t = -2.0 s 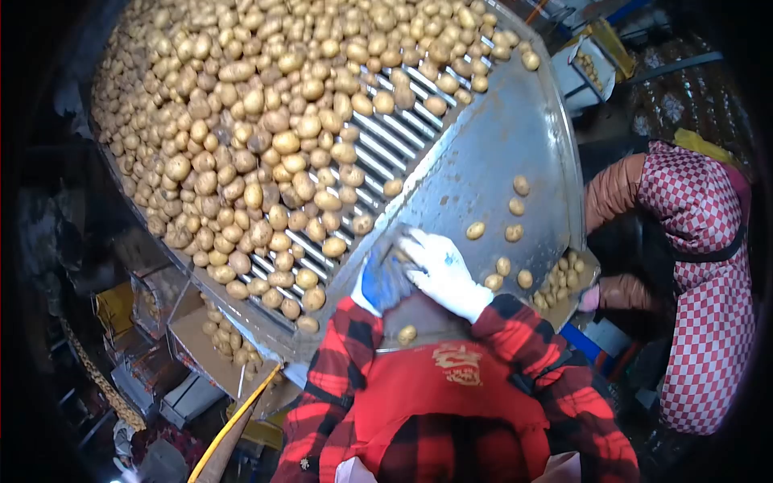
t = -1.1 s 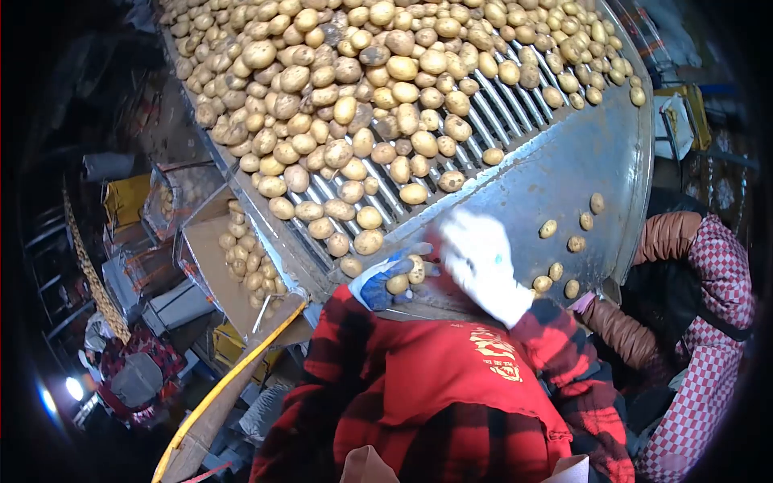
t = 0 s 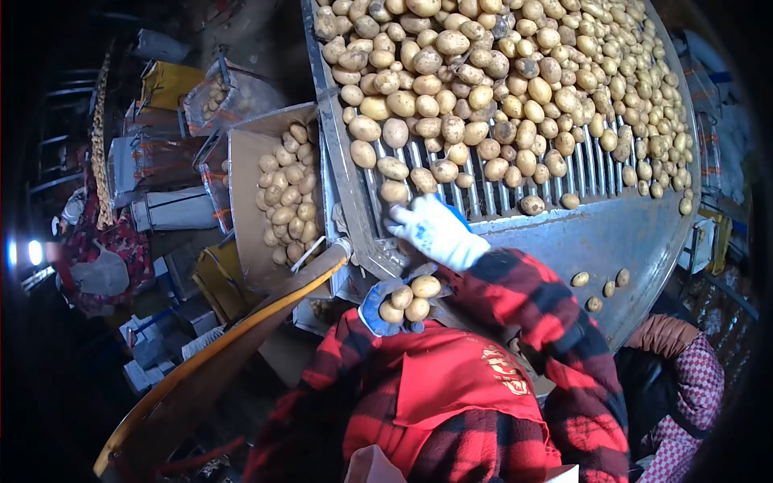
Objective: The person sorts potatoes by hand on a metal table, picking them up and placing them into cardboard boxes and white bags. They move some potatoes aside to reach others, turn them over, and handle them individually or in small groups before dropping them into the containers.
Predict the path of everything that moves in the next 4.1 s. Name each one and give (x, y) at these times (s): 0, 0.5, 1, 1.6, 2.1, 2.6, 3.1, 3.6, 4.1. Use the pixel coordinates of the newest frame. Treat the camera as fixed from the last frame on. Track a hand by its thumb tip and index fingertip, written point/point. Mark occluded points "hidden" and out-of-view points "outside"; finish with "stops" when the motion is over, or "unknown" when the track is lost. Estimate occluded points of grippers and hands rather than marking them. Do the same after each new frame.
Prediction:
handful of yellow potatoes: (408, 299) (389, 275) (412, 253) (415, 256) (394, 265) (534, 348) hidden hidden hidden
left hand: (391, 279)/(427, 273) (366, 252)/(400, 233) (385, 228)/(419, 229) (394, 229)/(425, 230) (384, 245)/(404, 249) (549, 321)/(548, 342) (581, 402)/(573, 399) (529, 291)/(537, 297) (460, 243)/(476, 244)
right hand: (408, 235)/(398, 225) (426, 219)/(426, 202) (444, 149)/(447, 117) (481, 119)/(473, 90) (442, 157)/(443, 132) (548, 392)/(551, 365) (547, 413)/(546, 407) (544, 316)/(563, 297) (515, 200)/(532, 172)

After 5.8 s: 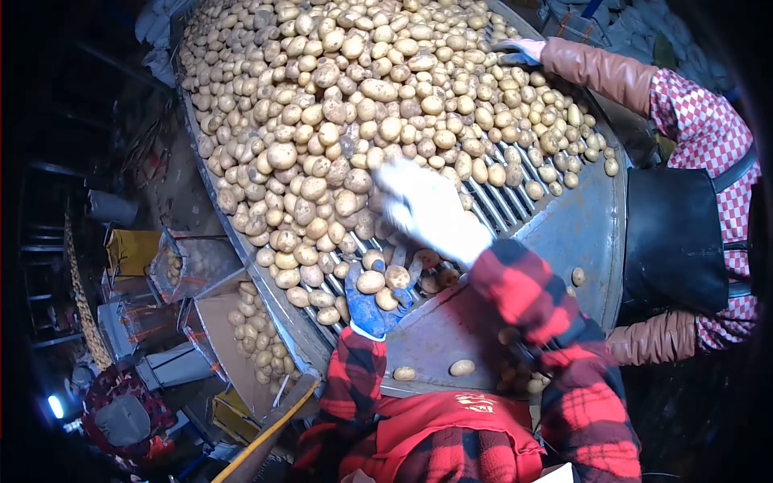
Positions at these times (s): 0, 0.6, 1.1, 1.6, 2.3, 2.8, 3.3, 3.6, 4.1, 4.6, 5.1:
handful of yellow potatoes: (382, 279) (385, 230) (396, 253) (489, 346) hidden hidden hidden hidden hidden hidden hidden
yellow potato: hidden hidden (449, 102) (527, 339) hidden hidden hidden hidden hidden hidden hidden
small handful of potatoes: hidden hidden hidden hidden hidden hidden (503, 311) (492, 310) (541, 379) hidden hidden
left hand: (352, 264)/(375, 267) (355, 209)/(391, 194) (361, 229)/(401, 216) (483, 343)/(501, 338) (522, 353)/(529, 362) (515, 276)/(527, 279) (516, 297)/(522, 276) (499, 295)/(503, 282) (563, 368)/(564, 368) (477, 361)/(478, 356) (465, 379)/(470, 372)
right hand: (391, 207)/(386, 177) (415, 104)/(434, 96) (460, 110)/(459, 97) (528, 347)/(524, 325) (559, 292)/(572, 275) (539, 287)/(544, 268) (543, 277)/(546, 256) (514, 250)/(521, 236) (568, 371)/(558, 357) (500, 338)/(519, 311) (523, 343)/(533, 324)

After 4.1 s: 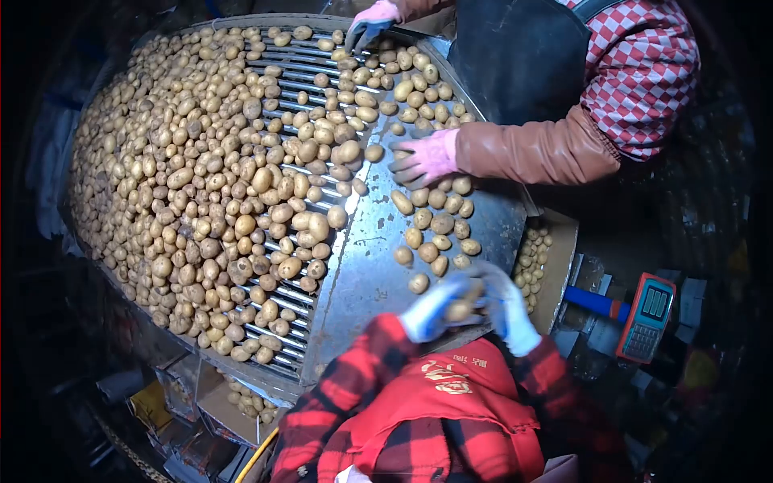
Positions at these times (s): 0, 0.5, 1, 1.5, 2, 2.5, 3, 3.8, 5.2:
oblong yellow potato: (402, 202) (402, 202) (402, 202) (405, 223) (522, 263) hidden hidden hidden hidden
left hand: (468, 283)/(483, 278) (395, 321)/(401, 314) (396, 343)/(404, 332) (389, 337)/(394, 327) (383, 333)/(388, 324) (374, 338)/(377, 325) (349, 331)/(355, 317) (273, 304)/(277, 288) (286, 309)/(286, 292)
right hand: (491, 277)/(476, 268) (384, 293)/(378, 259) (419, 281)/(413, 258) (399, 243)/(399, 208) (512, 268)/(524, 242) (284, 280)/(262, 256) (279, 285)/(254, 266) (260, 220)/(250, 209) (286, 190)/(286, 177)

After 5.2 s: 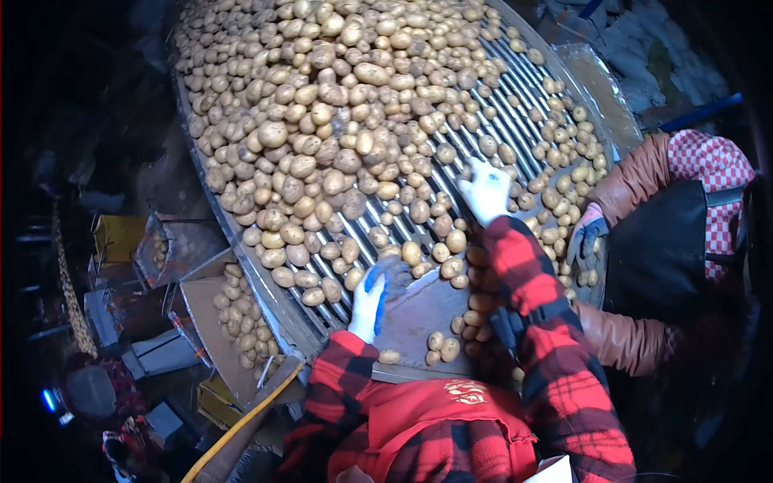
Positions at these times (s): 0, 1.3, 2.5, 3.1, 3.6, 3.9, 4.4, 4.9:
small handful of potatoes: hidden (385, 355) (458, 406) hidden hidden hidden hidden hidden
brownish potato: hidden hidden (385, 400) (385, 400) (408, 433) (417, 445) (430, 446) (446, 445)
left hand: (385, 275)/(393, 260) (380, 337)/(398, 330) (467, 407)/(486, 399) (404, 373)/(407, 361) (362, 298)/(358, 278) (382, 406)/(393, 397) (395, 409)/(403, 403) (406, 406)/(413, 399)
right hand: (461, 176)/(468, 165) (396, 288)/(392, 269) (488, 400)/(479, 385) (509, 411)/(514, 399) (497, 413)/(501, 402) (449, 396)/(455, 374) (496, 383)/(503, 364) (526, 351)/(534, 332)

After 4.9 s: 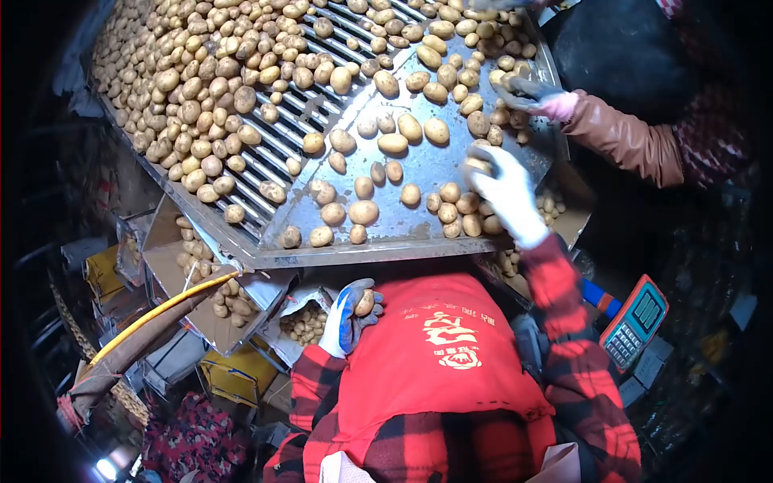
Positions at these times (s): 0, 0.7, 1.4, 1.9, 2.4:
brownish potato: (364, 302) (375, 300) (379, 293) (362, 338) (337, 337)
round yellow potato: (478, 164) (402, 273) (389, 283) (355, 321) (346, 310)
left hand: (356, 289)/(368, 282) (387, 282)/(402, 252) (369, 278)/(397, 265) (337, 318)/(352, 302) (330, 307)/(345, 291)
right hand: (473, 174)/(476, 151) (427, 257)/(416, 227) (504, 240)/(505, 218) (357, 279)/(342, 257) (461, 140)/(459, 123)

